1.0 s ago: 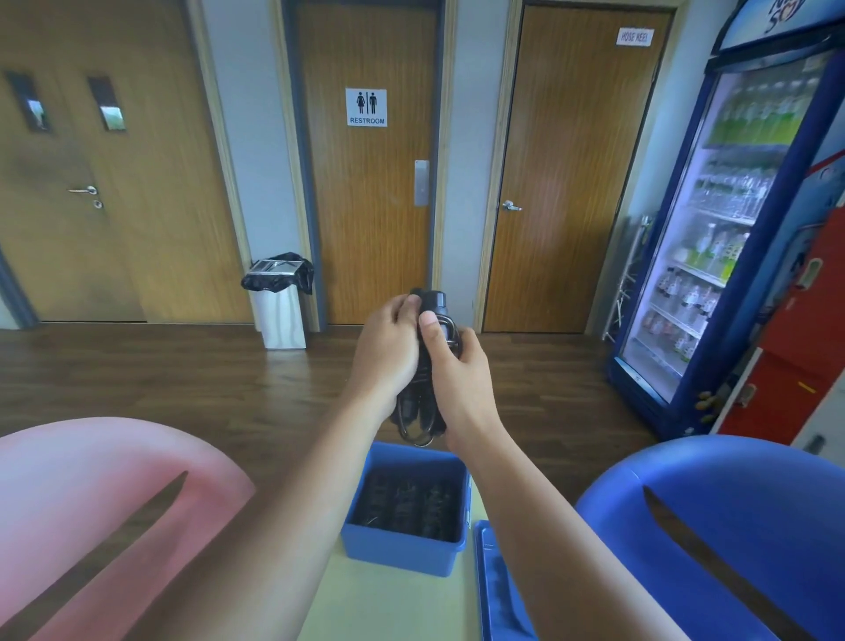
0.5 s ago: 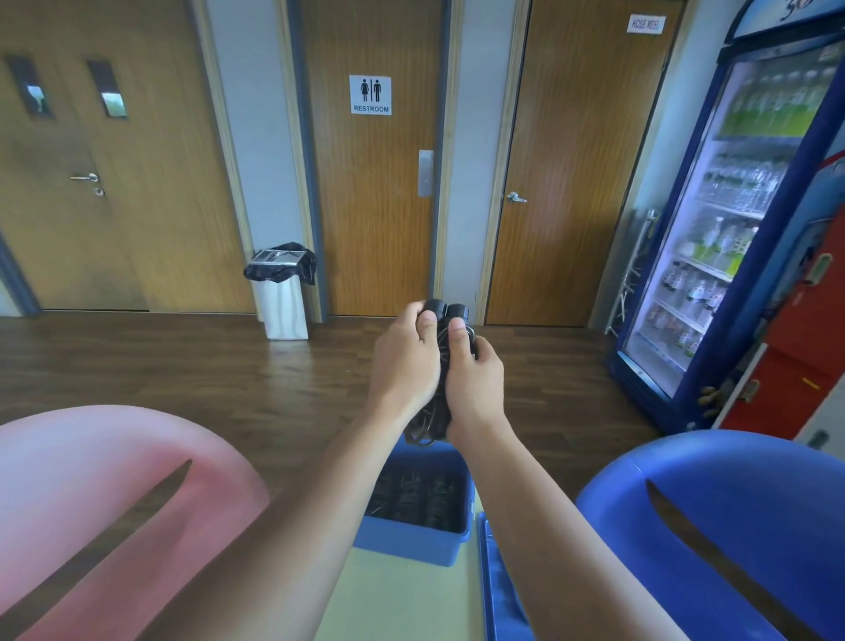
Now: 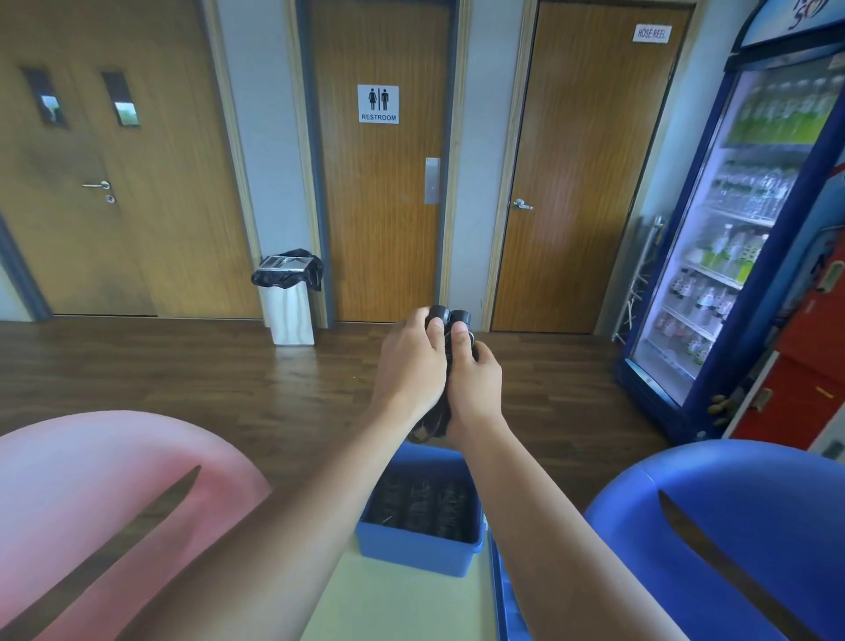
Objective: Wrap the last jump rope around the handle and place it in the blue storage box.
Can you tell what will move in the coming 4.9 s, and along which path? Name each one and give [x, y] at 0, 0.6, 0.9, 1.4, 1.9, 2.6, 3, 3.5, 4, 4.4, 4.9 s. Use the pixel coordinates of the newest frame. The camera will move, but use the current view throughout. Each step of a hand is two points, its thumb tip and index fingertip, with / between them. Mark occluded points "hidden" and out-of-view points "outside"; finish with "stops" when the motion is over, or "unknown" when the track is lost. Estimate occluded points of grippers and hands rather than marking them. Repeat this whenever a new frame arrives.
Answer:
black coiled jump rope: [444, 373] [424, 363] [418, 385] [429, 391] [460, 385] [451, 416] [425, 446] [427, 486] [436, 499] [432, 496] [429, 494]
left hand: [430, 314]/[424, 304] [416, 337]/[412, 364] [427, 363]/[411, 365] [385, 346]/[375, 387] [410, 355]/[422, 387] [427, 398]/[419, 405] [417, 430]/[409, 433] [428, 466]/[412, 461] [447, 479]/[438, 465] [438, 465]/[419, 469] [495, 477]/[490, 477]
right hand: [457, 325]/[437, 345] [449, 339]/[456, 338] [470, 328]/[449, 363] [499, 377]/[484, 401] [520, 359]/[506, 385] [485, 404]/[481, 408] [451, 445]/[446, 452] [444, 496]/[445, 509] [458, 512]/[460, 520] [469, 482]/[464, 495] [549, 531]/[539, 538]

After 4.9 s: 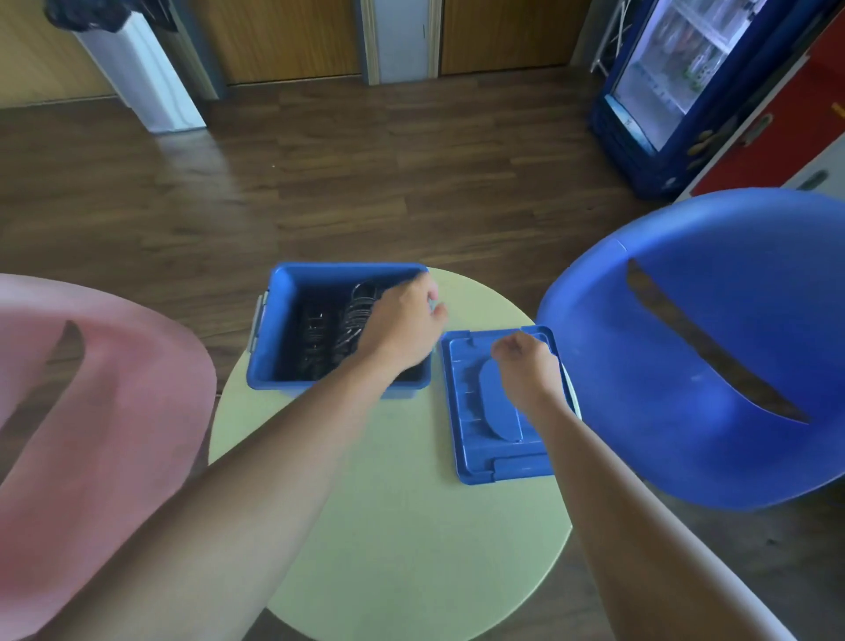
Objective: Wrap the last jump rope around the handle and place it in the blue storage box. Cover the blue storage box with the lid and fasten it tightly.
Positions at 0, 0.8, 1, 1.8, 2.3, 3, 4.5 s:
blue plastic box lid: [506, 402] [525, 400] [538, 365] [393, 259] [349, 315] [348, 326] [346, 327]
left hand: [438, 302]/[432, 302] [485, 407]/[479, 410] [509, 354]/[503, 357] [335, 287]/[346, 276] [328, 375]/[336, 357] [267, 309]/[243, 294] [268, 314]/[267, 327]
right hand: [511, 352]/[498, 359] [589, 445]/[588, 445] [594, 420]/[587, 430] [500, 240]/[465, 258] [434, 333]/[434, 322] [424, 325]/[426, 335] [418, 327]/[422, 327]

